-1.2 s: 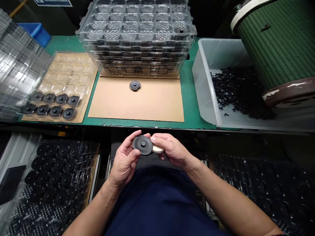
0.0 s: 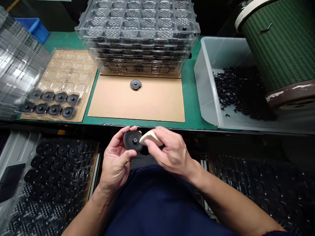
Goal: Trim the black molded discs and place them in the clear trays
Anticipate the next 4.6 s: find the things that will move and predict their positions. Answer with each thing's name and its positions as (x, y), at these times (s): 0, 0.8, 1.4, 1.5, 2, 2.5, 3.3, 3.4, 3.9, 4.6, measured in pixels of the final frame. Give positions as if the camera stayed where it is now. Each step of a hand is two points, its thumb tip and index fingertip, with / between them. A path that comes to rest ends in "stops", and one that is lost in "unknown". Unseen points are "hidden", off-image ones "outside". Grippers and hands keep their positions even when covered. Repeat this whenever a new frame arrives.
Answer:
black molded disc: (133, 140) (136, 145) (135, 145) (133, 144) (136, 150) (133, 143) (136, 158) (137, 146) (133, 155) (130, 142)
cream-colored trimming pad: (151, 138) (152, 139) (148, 145) (147, 143) (142, 139) (147, 139) (136, 155) (141, 138) (139, 147) (143, 138)
left hand: (138, 149)/(129, 128) (128, 141)/(134, 130) (125, 137)/(134, 130) (124, 137)/(131, 129) (126, 139)/(137, 133) (124, 136)/(134, 131) (131, 139)/(142, 148) (129, 137)/(137, 135) (130, 141)/(138, 150) (125, 145)/(123, 131)
right hand: (148, 138)/(150, 144) (150, 143)/(150, 148) (147, 144)/(153, 151) (146, 144)/(153, 151) (143, 142)/(141, 144) (145, 142)/(144, 146) (140, 150)/(135, 150) (141, 143)/(140, 146) (139, 148)/(136, 148) (140, 142)/(143, 148)

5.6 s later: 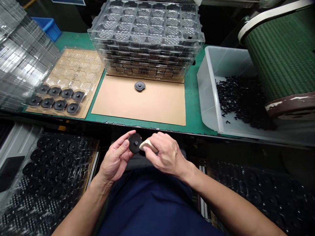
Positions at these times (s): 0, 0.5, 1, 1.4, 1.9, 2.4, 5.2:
black molded disc: (135, 143) (141, 152) (143, 165) (135, 140) (133, 142) (139, 150) hidden
cream-colored trimming pad: (148, 146) (147, 144) (141, 159) (142, 139) (149, 127) (148, 165) (184, 175)
left hand: (131, 139)/(133, 131) (137, 143)/(143, 142) (141, 149)/(146, 156) (138, 147)/(128, 129) (125, 143)/(129, 129) (139, 140)/(141, 134) (144, 90)/(137, 83)
right hand: (147, 146)/(152, 152) (147, 146)/(149, 149) (143, 156)/(139, 156) (140, 143)/(143, 149) (149, 130)/(147, 127) (145, 151)/(153, 163) (179, 162)/(174, 158)

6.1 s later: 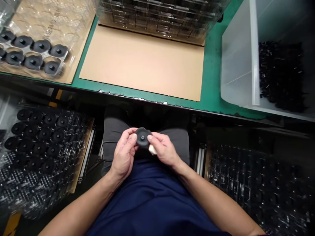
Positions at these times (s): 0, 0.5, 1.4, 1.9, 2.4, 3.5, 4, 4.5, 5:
black molded disc: (143, 138) (154, 138) (169, 138) (167, 138) (167, 139) (166, 135) (166, 139) (171, 140) (173, 137)
cream-colored trimming pad: (153, 150) (165, 145) (170, 139) (169, 135) (166, 134) (164, 134) (164, 138) (166, 134) (169, 139)
left hand: (138, 134)/(139, 129) (148, 139)/(148, 123) (153, 142)/(149, 123) (153, 143)/(147, 122) (151, 145)/(147, 122) (145, 130)/(148, 121) (148, 128)/(153, 129) (150, 128)/(157, 132) (153, 127)/(161, 132)
right hand: (147, 136)/(150, 146) (163, 129)/(157, 136) (166, 141)/(163, 133) (163, 139)/(162, 133) (163, 139)/(159, 139) (165, 138)/(159, 140) (165, 140)/(164, 145) (167, 139)/(163, 141) (170, 139)/(167, 143)

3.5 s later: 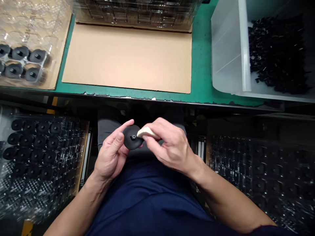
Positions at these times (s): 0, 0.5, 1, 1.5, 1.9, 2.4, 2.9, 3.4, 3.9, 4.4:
black molded disc: (132, 137) (135, 141) (139, 141) (139, 139) (140, 132) (140, 131) (142, 145) (140, 140) (137, 130) (142, 141)
cream-colored trimming pad: (147, 133) (148, 136) (150, 133) (154, 138) (153, 130) (153, 127) (142, 140) (148, 133) (151, 134) (148, 133)
left hand: (124, 131)/(131, 121) (129, 128)/(139, 128) (132, 128)/(143, 131) (135, 126)/(146, 131) (134, 124)/(141, 122) (135, 126)/(138, 121) (137, 130)/(143, 131) (136, 133)/(140, 128) (136, 133)/(133, 120) (137, 136)/(140, 128)
right hand: (148, 138)/(142, 139) (149, 139)/(149, 144) (150, 138)/(148, 140) (153, 138)/(153, 142) (152, 134)/(150, 137) (150, 132)/(148, 135) (147, 137)/(142, 137) (149, 134)/(145, 136) (148, 134)/(151, 139) (148, 134)/(147, 137)

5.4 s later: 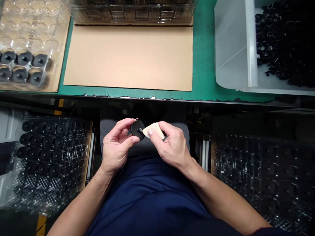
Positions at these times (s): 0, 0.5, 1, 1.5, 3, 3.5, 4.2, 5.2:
black molded disc: (138, 130) (134, 130) (138, 139) (142, 133) (140, 135) (145, 130) (188, 134) hidden
cream-colored trimming pad: (153, 130) (151, 131) (146, 131) (163, 125) (149, 151) (155, 146) (194, 153) hidden
left hand: (141, 137)/(132, 121) (137, 137)/(127, 119) (135, 142)/(135, 126) (137, 136)/(135, 121) (142, 121)/(144, 125) (154, 133)/(144, 113) (157, 122)/(154, 127) (159, 129)/(160, 129)
right hand: (151, 131)/(155, 138) (149, 132)/(148, 137) (146, 132)/(146, 134) (159, 123)/(155, 123) (145, 136)/(150, 148) (153, 130)/(152, 145) (199, 136)/(198, 151) unknown

